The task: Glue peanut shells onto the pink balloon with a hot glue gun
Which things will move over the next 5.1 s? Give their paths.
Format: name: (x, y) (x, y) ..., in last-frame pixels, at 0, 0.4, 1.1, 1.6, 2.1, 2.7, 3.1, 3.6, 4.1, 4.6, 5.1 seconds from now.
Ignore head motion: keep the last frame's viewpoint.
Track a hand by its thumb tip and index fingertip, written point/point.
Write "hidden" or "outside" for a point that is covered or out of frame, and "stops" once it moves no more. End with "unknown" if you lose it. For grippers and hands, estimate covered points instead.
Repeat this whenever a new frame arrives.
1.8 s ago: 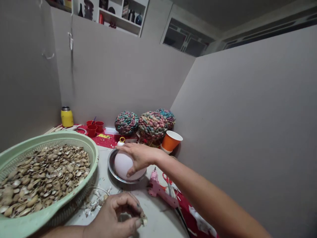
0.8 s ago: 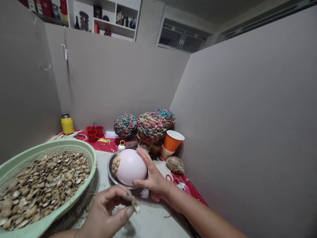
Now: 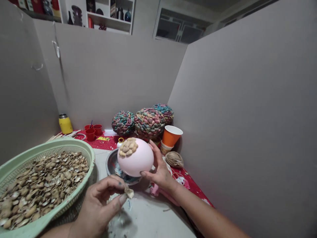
pink balloon with peanut shells: (135, 157) (144, 158) (143, 164) (142, 165) (142, 166) (140, 165) (133, 161) (131, 164) stops
peanut shell half: (129, 192) (130, 209) (137, 177) (137, 170) (138, 166) (135, 163) (131, 158) (131, 162) stops
left hand: (126, 195)/(124, 192) (123, 215)/(121, 213) (133, 184)/(143, 182) (136, 177)/(141, 172) (136, 174)/(142, 169) (123, 162)/(124, 144) (120, 152)/(118, 140) (122, 156)/(121, 149) (123, 159)/(122, 150) (123, 159)/(123, 151) (122, 156)/(119, 148)
right hand: (141, 173)/(150, 142) (155, 178)/(160, 143) (142, 184)/(158, 152) (140, 186)/(155, 154) (140, 186)/(155, 154) (141, 185)/(157, 152) (135, 179)/(144, 148) (147, 169)/(146, 166) (137, 167)/(138, 166) (136, 166)/(136, 166) (147, 152)/(144, 149)

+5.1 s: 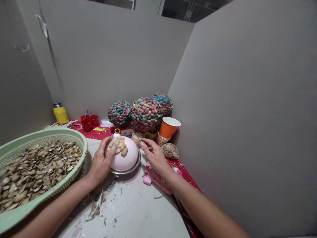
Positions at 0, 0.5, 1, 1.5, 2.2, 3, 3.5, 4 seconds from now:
pink balloon with peanut shells: (123, 154) (121, 155) (124, 156) (124, 155) (121, 156) (122, 159) (124, 162) (122, 162)
pink hot glue gun: (155, 180) (155, 180) (159, 181) (194, 175) (167, 166) (167, 157) (165, 156) hidden
peanut shell half: (124, 151) (119, 148) (117, 153) (112, 149) hidden hidden hidden hidden
left hand: (114, 146)/(113, 138) (109, 140)/(112, 140) (112, 141)/(113, 138) (113, 141)/(114, 136) (104, 139)/(110, 139) (119, 157)/(116, 140) (121, 170)/(115, 142) (119, 176)/(114, 145)
right hand: (141, 142)/(139, 140) (139, 148)/(135, 145) (158, 184)/(157, 180) (182, 171)/(171, 159) (145, 161)/(144, 161) (143, 154)/(138, 153) (143, 161)/(142, 157) unknown

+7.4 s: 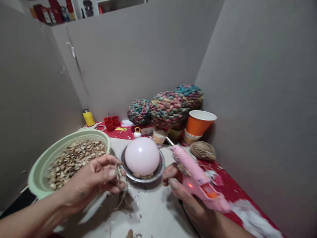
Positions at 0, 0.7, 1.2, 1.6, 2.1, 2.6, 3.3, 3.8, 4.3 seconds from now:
pink hot glue gun: (195, 176) (180, 185) (180, 185) (224, 178) (209, 162) (203, 180) (180, 210) (178, 209) (177, 208)
peanut shell half: (120, 174) (158, 179) (152, 181) (150, 186) (149, 193) (143, 175) (140, 171) stops
left hand: (119, 170)/(120, 163) (162, 184)/(156, 175) (155, 188)/(147, 176) (150, 186)/(149, 180) (150, 190)/(150, 184) (142, 175)/(140, 168) stops
right hand: (174, 179)/(166, 179) (164, 186)/(165, 192) (162, 185)/(167, 193) (191, 171)/(192, 180) (185, 161)/(185, 156) (180, 181)/(178, 188) (165, 219)/(171, 211) (162, 214)/(170, 210) (161, 211)/(172, 212)

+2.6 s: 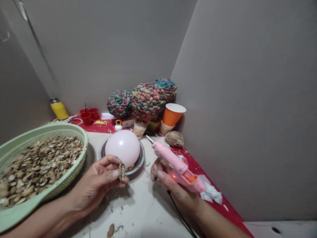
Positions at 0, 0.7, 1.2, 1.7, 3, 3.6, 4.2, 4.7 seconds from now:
pink hot glue gun: (176, 167) (157, 199) (155, 198) (155, 198) stops
peanut shell half: (122, 172) (119, 168) (119, 168) (120, 169) (120, 169) (119, 166) (117, 163) (116, 162)
left hand: (121, 172)/(120, 164) (119, 168)/(118, 163) (120, 167)/(118, 162) (121, 169)/(118, 163) (119, 168)/(117, 162) (118, 167)/(116, 159) (117, 165)/(114, 156) (118, 162)/(113, 152)
right hand: (157, 171)/(155, 177) (144, 213)/(149, 202) (141, 208)/(149, 201) (140, 204)/(150, 202) (143, 198)/(152, 200) (143, 197)/(151, 200) (141, 198)/(149, 200) (140, 200)/(151, 202)

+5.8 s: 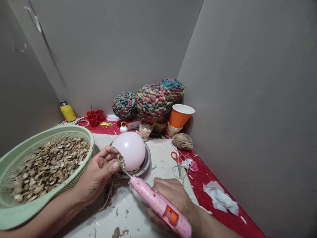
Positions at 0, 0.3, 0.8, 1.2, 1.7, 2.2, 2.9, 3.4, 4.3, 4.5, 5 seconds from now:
pink balloon with peanut shells: (129, 150) (129, 150) (129, 150) (129, 150) (129, 150) (129, 150) (129, 150) (129, 150) (131, 141) (133, 140) (132, 147)
pink hot glue gun: (158, 204) (159, 205) (159, 204) (160, 205) (160, 205) (159, 207) (169, 172) (173, 181) stops
peanut shell half: (121, 162) (122, 163) (124, 166) (125, 169) (124, 167) (122, 164) (114, 162) (107, 157) (106, 158) (106, 159) (94, 170)
left hand: (123, 165)/(118, 154) (123, 164)/(119, 155) (124, 167)/(121, 158) (125, 170)/(122, 160) (124, 168)/(121, 159) (122, 164)/(118, 154) (115, 163)/(109, 153) (107, 157)/(102, 149) (106, 159)/(98, 149) (104, 162)/(97, 150) (94, 177)/(89, 162)
right hand: (146, 204)/(159, 211) (145, 208)/(158, 210) (146, 204)/(158, 210) (147, 203)/(160, 210) (147, 201)/(159, 210) (145, 209)/(159, 213) (167, 178)/(173, 177) (144, 169)/(128, 144) (139, 154)/(133, 121) (148, 145)/(138, 122) (151, 160)/(136, 126)

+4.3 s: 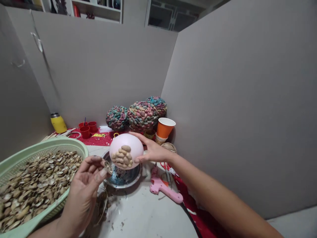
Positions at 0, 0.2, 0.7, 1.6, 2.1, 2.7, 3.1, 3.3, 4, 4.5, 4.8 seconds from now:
pink balloon with peanut shells: (126, 151) (128, 150) (128, 158) (127, 162) (127, 162) (126, 163) (126, 164) (124, 165) stops
peanut shell half: (108, 167) (108, 168) (100, 178) (124, 155) (126, 153) (126, 154) (122, 156) (119, 157) (117, 158) stops
left hand: (108, 168)/(99, 160) (108, 171)/(99, 161) (101, 184)/(94, 172) (123, 154)/(123, 155) (125, 153)/(126, 153) (127, 152)/(128, 153) (122, 156)/(125, 156) (121, 155)/(123, 157) (119, 154)/(118, 155) (115, 151)/(119, 150) (110, 136)/(112, 131)
right hand: (135, 163)/(128, 134) (143, 155)/(133, 134) (146, 168)/(131, 138) (143, 172)/(128, 140) (142, 172)/(128, 140) (141, 173)/(127, 140) (138, 175)/(126, 142) (137, 175)/(124, 143) (137, 174)/(124, 145) stops

